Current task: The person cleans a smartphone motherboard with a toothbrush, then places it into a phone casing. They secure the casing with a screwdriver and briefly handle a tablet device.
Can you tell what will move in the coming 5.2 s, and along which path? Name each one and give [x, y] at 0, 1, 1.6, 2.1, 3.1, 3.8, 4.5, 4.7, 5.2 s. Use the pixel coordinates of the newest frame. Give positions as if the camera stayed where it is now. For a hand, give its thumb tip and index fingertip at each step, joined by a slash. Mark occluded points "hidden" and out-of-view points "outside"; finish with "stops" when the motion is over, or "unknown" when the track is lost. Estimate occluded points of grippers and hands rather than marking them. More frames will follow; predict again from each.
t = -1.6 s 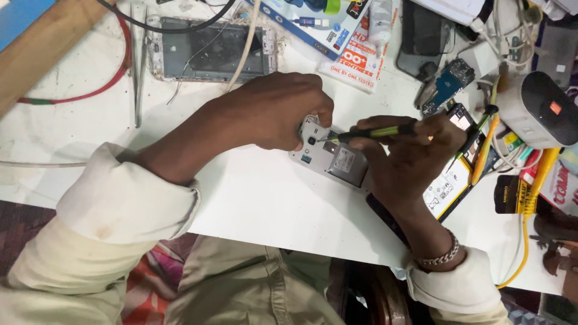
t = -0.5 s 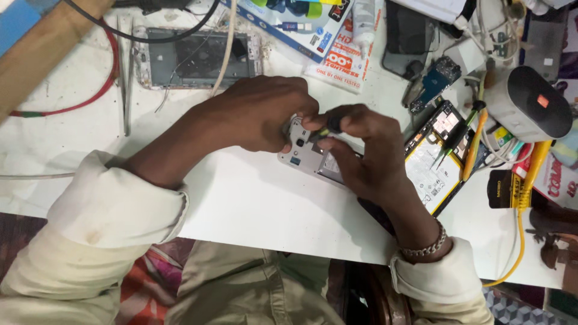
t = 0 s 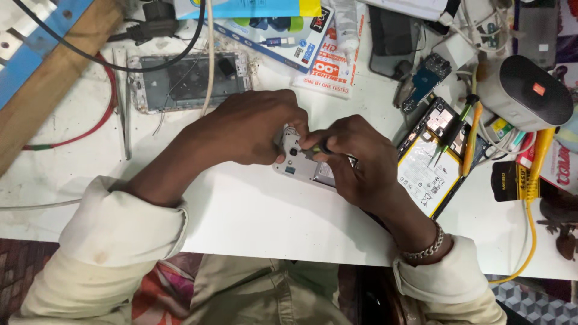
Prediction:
silver smartphone with open back: [312, 165] [308, 167] [312, 168] [314, 166] [310, 168] [295, 161] [305, 161] [311, 164] [286, 145]
black and yellow-green precision screwdriver: [321, 147] [315, 155] [316, 147] [321, 145] [318, 146] [283, 155] [313, 156] [323, 151] [548, 169]
left hand: [277, 162]/[295, 138] [278, 163]/[298, 139] [278, 163]/[297, 139] [279, 163]/[299, 138] [274, 160]/[301, 135] [267, 159]/[293, 138] [280, 185]/[308, 140] [280, 180]/[317, 135] [268, 87]/[288, 70]
right hand: [319, 151]/[336, 141] [302, 157]/[326, 146] [313, 147]/[334, 135] [317, 150]/[346, 137] [306, 151]/[337, 140] [310, 158]/[300, 161] [280, 160]/[329, 146] [304, 152]/[341, 140] [513, 162]/[559, 152]

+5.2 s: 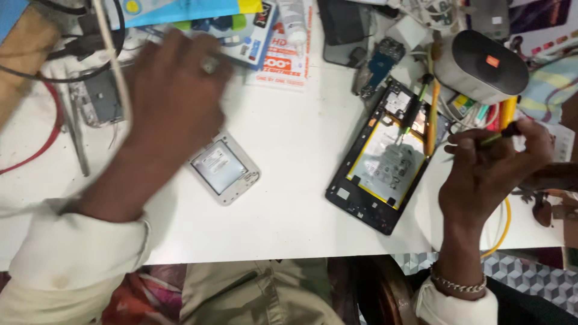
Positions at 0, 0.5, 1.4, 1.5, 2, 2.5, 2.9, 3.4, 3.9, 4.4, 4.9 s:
black and yellow-green precision screwdriver: [492, 139] hidden hidden hidden hidden hidden hidden [412, 79] [409, 123] [393, 101] [393, 95]
black tablet with exposed battery: [383, 156] [396, 156] [411, 163] [414, 167] [398, 161] [373, 159] [299, 163] [300, 170] [310, 184] stops
yellow toothbrush: [434, 102] [434, 102] [442, 111] [443, 96] [434, 75] stops
black and green screwdriver with round cap: [413, 108] [413, 108] hidden hidden hidden [440, 88] [457, 91] stops
left hand: [207, 95]/[225, 74] [350, 229]/[373, 193] [406, 177]/[397, 143] [424, 171]/[432, 125] [408, 138]/[408, 101] [373, 129]/[376, 74] [293, 134]/[283, 89] [313, 156]/[312, 112] [317, 141]/[312, 100] [325, 130]/[314, 98] [307, 141]/[312, 108]
right hand: [461, 137]/[499, 121] [445, 151]/[426, 122] [481, 125]/[478, 112] [477, 132]/[468, 120] [449, 133]/[454, 112] [447, 103]/[450, 100] [376, 114]/[368, 99] [404, 89]/[414, 71] [429, 122]/[435, 95] [362, 106]/[413, 74] [366, 113]/[418, 62]

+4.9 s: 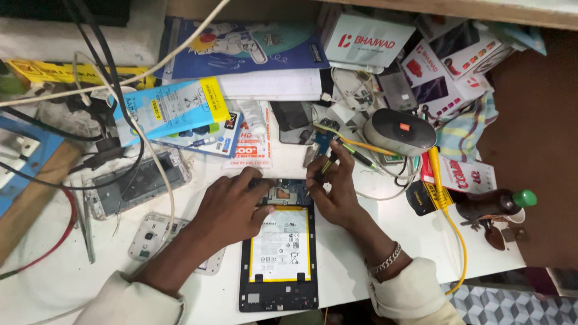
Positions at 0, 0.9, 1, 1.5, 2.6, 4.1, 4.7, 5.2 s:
black and yellow-green precision screwdriver: [326, 166] [337, 170] [355, 189] [357, 203] [327, 176] [318, 163] [313, 170] [307, 176]
left hand: [269, 211]/[270, 185] [272, 205]/[262, 194] [272, 205]/[261, 195] [271, 205]/[261, 194] [268, 199]/[256, 191] [265, 217]/[270, 195] [268, 215]/[268, 194] [284, 223]/[287, 190]
right hand: [312, 182]/[334, 142] [318, 174]/[339, 155] [339, 181]/[349, 168] [344, 187]/[372, 232] [320, 177]/[339, 174] [313, 177]/[331, 144] [310, 183]/[325, 154] [299, 186]/[315, 163]

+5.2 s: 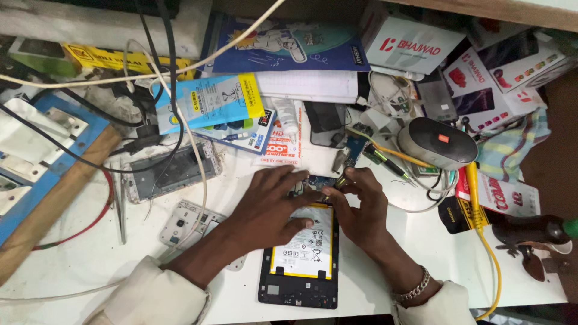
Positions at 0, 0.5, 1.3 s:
right hand: [330, 191]/[351, 170] [332, 197]/[355, 170] [342, 189]/[362, 170]

